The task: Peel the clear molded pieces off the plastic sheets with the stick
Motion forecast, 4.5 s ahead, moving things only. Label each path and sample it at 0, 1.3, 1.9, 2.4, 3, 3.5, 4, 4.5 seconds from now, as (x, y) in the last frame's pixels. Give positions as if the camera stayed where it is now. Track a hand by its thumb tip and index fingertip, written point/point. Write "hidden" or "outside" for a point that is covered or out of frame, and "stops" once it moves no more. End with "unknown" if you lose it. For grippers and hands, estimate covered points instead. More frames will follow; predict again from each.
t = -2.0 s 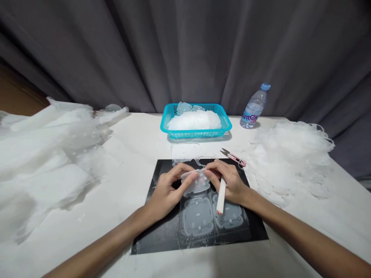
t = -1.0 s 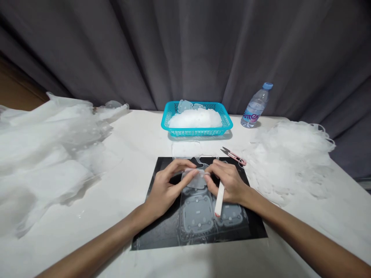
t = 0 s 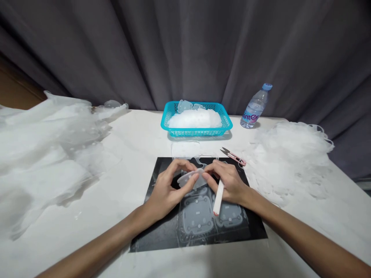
white flat stick: (219, 197) (221, 165) (210, 137) (226, 205) (222, 218) (233, 217) (226, 219) (236, 215)
clear molded piece: (192, 179) (202, 151) hidden hidden hidden hidden hidden hidden
left hand: (197, 176)/(195, 172) (195, 182)/(195, 169) (196, 213)/(200, 188) (195, 212)/(201, 188) (196, 212)/(200, 187) (197, 213)/(200, 186) (197, 211)/(200, 183) (196, 212)/(200, 182)
right hand: (205, 175)/(205, 177) (210, 145)/(210, 148) (205, 124)/(199, 128) (198, 199)/(198, 199) (200, 206)/(195, 208) (206, 205)/(203, 208) (201, 207)/(197, 207) (211, 206)/(205, 207)

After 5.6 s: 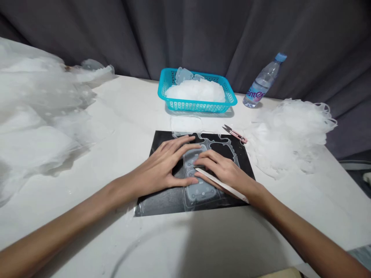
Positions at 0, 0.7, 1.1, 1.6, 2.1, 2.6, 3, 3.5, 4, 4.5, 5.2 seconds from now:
white flat stick: (223, 185) (223, 186) (227, 174) (229, 185) (229, 185) (233, 185) (230, 187) (220, 189) (228, 199) (216, 169) (210, 176)
clear molded plastic sheet: (208, 171) (206, 174) (209, 173) (207, 176) (207, 176) (205, 177) (204, 179) (203, 178) (204, 180) (203, 173) (205, 184)
left hand: (197, 181)/(197, 152) (197, 166)/(192, 170) (194, 166)/(188, 174) (196, 168)/(192, 172) (194, 168)/(190, 174) (196, 169)/(189, 175) (196, 170)/(188, 176) (196, 169)/(189, 175) (198, 163)/(198, 170) (194, 156)/(196, 162) (204, 170)/(202, 173)
right hand: (199, 173)/(195, 168) (202, 172)/(197, 166) (205, 160)/(200, 160) (202, 174)/(196, 167) (203, 174)/(197, 166) (206, 176)/(200, 165) (206, 172)/(205, 169) (202, 169)/(199, 165) (201, 169)/(197, 167) (210, 162)/(209, 162) (207, 177)/(208, 172)

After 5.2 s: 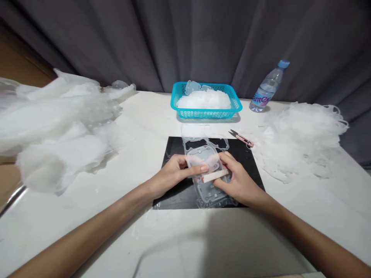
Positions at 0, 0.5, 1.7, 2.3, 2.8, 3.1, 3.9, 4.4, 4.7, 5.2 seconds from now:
white flat stick: (215, 176) (226, 181) (232, 173) (217, 161) (211, 193) (216, 185) (211, 190) (210, 201) (210, 211) (204, 214)
clear molded piece: (202, 160) (196, 158) (194, 158) (195, 163) (198, 164) (204, 164) (204, 164) (227, 147) (200, 175) (201, 183)
clear molded plastic sheet: (210, 183) (204, 179) (208, 176) (208, 178) (201, 181) (206, 178) (208, 176) (212, 168) (206, 167) (205, 168)
left hand: (209, 169)/(208, 173) (202, 162)/(204, 165) (204, 165)/(205, 168) (206, 165)/(207, 171) (195, 153)/(204, 158) (203, 174)/(199, 159) (203, 170)/(204, 176) (199, 161)/(195, 170) (196, 157)/(198, 165) (194, 164)/(194, 166)
right hand: (213, 176)/(213, 172) (208, 170)/(208, 169) (214, 168)/(210, 165) (218, 166)/(215, 161) (209, 169)/(202, 167) (215, 163)/(212, 164) (211, 164)/(210, 165) (234, 139)/(231, 144) (210, 183)/(205, 185) (210, 189)/(205, 191)

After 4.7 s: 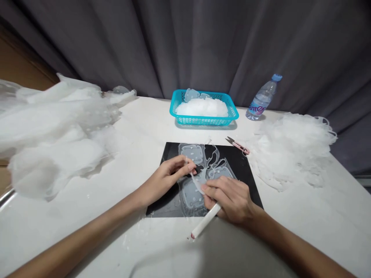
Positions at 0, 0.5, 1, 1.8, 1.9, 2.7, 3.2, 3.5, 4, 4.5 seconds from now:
white flat stick: (206, 220) (201, 223) (194, 210) (213, 201) (200, 212) (226, 179) (228, 172) (227, 171) (227, 162) (230, 159)
clear molded piece: (198, 183) (198, 190) (195, 184) (203, 176) (203, 180) (204, 179) (206, 176) (206, 175) (203, 170) (193, 171)
clear molded plastic sheet: (203, 175) (203, 175) (206, 175) (207, 171) (205, 185) stops
left hand: (194, 165)/(196, 172) (192, 171)/(192, 173) (194, 177)/(195, 173) (196, 171)/(196, 171) (201, 176)/(207, 174) (202, 177)/(204, 172) (205, 184)/(202, 176) (204, 179)/(201, 174) (201, 174)/(196, 170) (206, 182)/(197, 166)
right hand: (207, 191)/(203, 193) (207, 197)/(202, 199) (192, 187)/(198, 189) (211, 175)/(212, 174) (197, 188)/(200, 181) (215, 170)/(210, 167) (217, 166)/(215, 165) (218, 163)/(215, 163) (223, 162)/(226, 159) (207, 171)/(209, 176)

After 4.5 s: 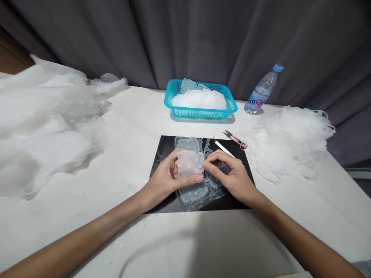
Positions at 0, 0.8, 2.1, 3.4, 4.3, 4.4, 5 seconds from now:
pink thread snips: (236, 139) (236, 139) (213, 163) (207, 165) (205, 166) (205, 167) (219, 155)
clear molded piece: (190, 165) (197, 177) (200, 178) (201, 179) (201, 178) stops
left hand: (203, 177)/(194, 161) (203, 171)/(200, 176) (196, 169)/(192, 171) stops
right hand: (204, 165)/(206, 170) (206, 161)/(207, 168) (213, 166)/(203, 166) (212, 170)/(197, 165) (211, 172)/(196, 165) (211, 172)/(196, 165) (221, 158)/(209, 163)

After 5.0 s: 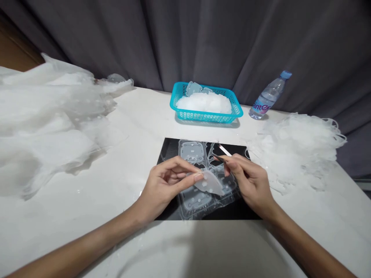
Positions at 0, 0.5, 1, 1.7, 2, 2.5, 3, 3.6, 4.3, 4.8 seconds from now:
pink thread snips: (226, 161) (245, 145) (243, 146) (245, 147) (245, 147) (245, 147) (245, 147) (245, 147) (245, 147) (253, 138)
clear molded piece: (208, 182) (209, 185) (199, 185) (197, 187) (197, 189) (197, 188) (197, 187) (196, 190) stops
left hand: (203, 177)/(197, 176) (204, 179)/(199, 178) (203, 178)/(204, 177) (202, 182)/(203, 181) (202, 185)/(204, 184) (203, 183)/(203, 182) (201, 187)/(205, 183) (204, 196)/(212, 191) (209, 190)/(208, 188) (208, 191)/(205, 192)
right hand: (229, 164)/(216, 168) (244, 144)/(239, 152) (239, 145)/(237, 140) (212, 183)/(206, 180) (211, 188)/(215, 181) (211, 189)/(214, 180) (214, 191)/(207, 179) (215, 190)/(214, 189) (238, 152)/(238, 142) (255, 139)/(248, 140)

